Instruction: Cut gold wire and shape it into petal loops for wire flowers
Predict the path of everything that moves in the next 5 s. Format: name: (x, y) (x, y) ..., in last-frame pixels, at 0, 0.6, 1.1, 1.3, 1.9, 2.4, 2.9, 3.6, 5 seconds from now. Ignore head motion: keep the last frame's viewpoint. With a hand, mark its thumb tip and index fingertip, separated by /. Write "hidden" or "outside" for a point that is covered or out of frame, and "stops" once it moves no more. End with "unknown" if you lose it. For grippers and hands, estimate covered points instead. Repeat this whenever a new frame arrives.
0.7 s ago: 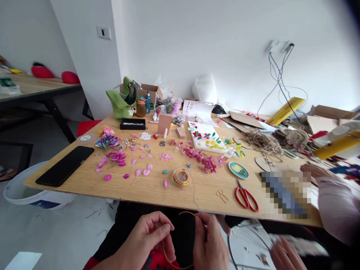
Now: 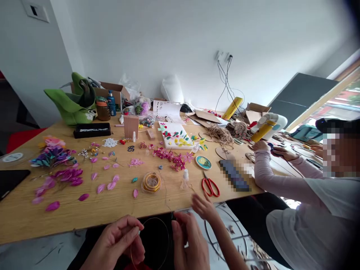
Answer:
curved piece of gold wire: (166, 241) (156, 233) (148, 226) (145, 223) (124, 210) (122, 211) (123, 214) (130, 215) (128, 207)
small clear bottle with white cap: (185, 179) (171, 169) (170, 166) (169, 163) (140, 162) (139, 164) stops
right hand: (178, 223)/(174, 218) (175, 172)/(176, 170) (176, 172)/(174, 167) (171, 170)/(170, 166) (141, 167)/(143, 164) (139, 171)/(142, 166) (154, 187)/(156, 163) (161, 166)/(158, 169) (151, 176)/(151, 171)

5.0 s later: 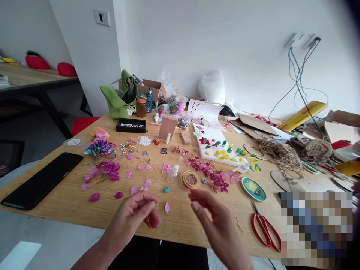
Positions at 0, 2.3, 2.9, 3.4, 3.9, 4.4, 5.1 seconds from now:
curved piece of gold wire: (164, 236) (197, 254) (192, 213) (188, 177) (179, 174) (179, 177) (187, 173)
small clear bottle with white cap: (173, 174) (173, 173) (178, 163) (178, 159) (179, 163) (178, 161) (176, 160)
left hand: (156, 202)/(157, 206) (172, 184)/(171, 168) (182, 171)/(183, 162) (183, 162)/(183, 159) (183, 162)/(185, 159) (182, 162)/(184, 153) (180, 162)/(183, 155)
right hand: (192, 200)/(190, 191) (225, 229)/(216, 229) (211, 184)/(206, 186) (196, 146)/(196, 151) (184, 153)/(183, 155) (186, 154)/(185, 158) (185, 154)/(183, 158)

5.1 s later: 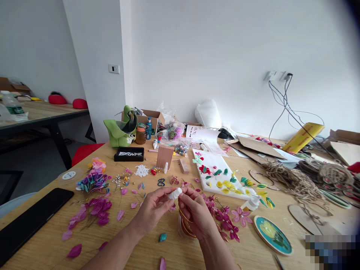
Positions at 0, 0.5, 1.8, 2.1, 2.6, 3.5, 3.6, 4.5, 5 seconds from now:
curved piece of gold wire: (183, 216) (181, 218) hidden hidden hidden (170, 222) (170, 223) (170, 227) (170, 222)
left hand: (176, 200)/(179, 191) (175, 199)/(179, 191) (171, 198)/(175, 188) (174, 199)/(175, 189) (173, 195)/(172, 190) stops
right hand: (180, 192)/(180, 195) (180, 189)/(180, 197) (173, 196)/(176, 205) (173, 197)/(175, 205) (172, 202)/(177, 208) (184, 189)/(179, 191) (182, 191)/(177, 189) (178, 198)/(175, 199) (178, 197)/(174, 198)

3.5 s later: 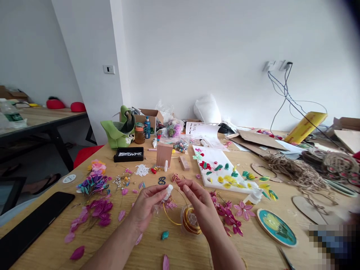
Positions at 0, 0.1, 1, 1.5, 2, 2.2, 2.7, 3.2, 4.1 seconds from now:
left hand: (168, 192)/(168, 186) (169, 192)/(169, 187) (171, 195)/(171, 189) (170, 193)/(170, 188) (170, 191)/(170, 187) (171, 192)/(171, 189) (171, 192)/(171, 190) (171, 192)/(171, 190) (172, 193)/(173, 193)
right hand: (182, 186)/(178, 188) (180, 188)/(176, 187) (178, 195)/(175, 197) (177, 195)/(174, 196) (177, 188)/(178, 200) (177, 188)/(177, 200) (176, 191)/(177, 201) (174, 200)/(174, 200) (169, 197)/(170, 195)

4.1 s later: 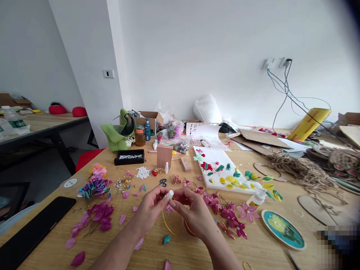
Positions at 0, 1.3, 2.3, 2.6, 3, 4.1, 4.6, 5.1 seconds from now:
curved piece of gold wire: (165, 222) (170, 225) (167, 229) (165, 227) (165, 222) (173, 241) (172, 238) (165, 236)
right hand: (169, 200)/(170, 198) (173, 196)/(172, 201) (172, 200)/(172, 201) (170, 201)/(172, 204) (171, 200)/(171, 204) (174, 201)/(175, 208) stops

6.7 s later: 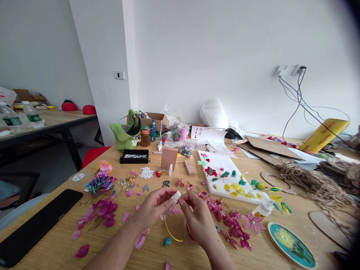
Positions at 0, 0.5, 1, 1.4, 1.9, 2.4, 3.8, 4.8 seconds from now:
curved piece of gold wire: (170, 235) (168, 242) (171, 247) (172, 252) (171, 255) (173, 249) (169, 246) hidden
small clear bottle with white cap: (173, 200) (173, 198) (172, 201) (172, 204) (170, 205) (172, 202) (171, 202) (166, 198)
left hand: (177, 199)/(179, 193) (175, 195)/(179, 195) (175, 199)/(178, 197) (174, 199)/(176, 200) (169, 202)/(173, 202) (176, 199)/(177, 200) (172, 192)/(175, 190) (165, 187)/(167, 202)
right hand: (180, 198)/(180, 207) (181, 200)/(180, 208) (180, 200)/(181, 210) (179, 201)/(181, 211) (177, 202)/(179, 212) (178, 199)/(181, 209) (180, 201)/(180, 210) (176, 216)/(166, 214)

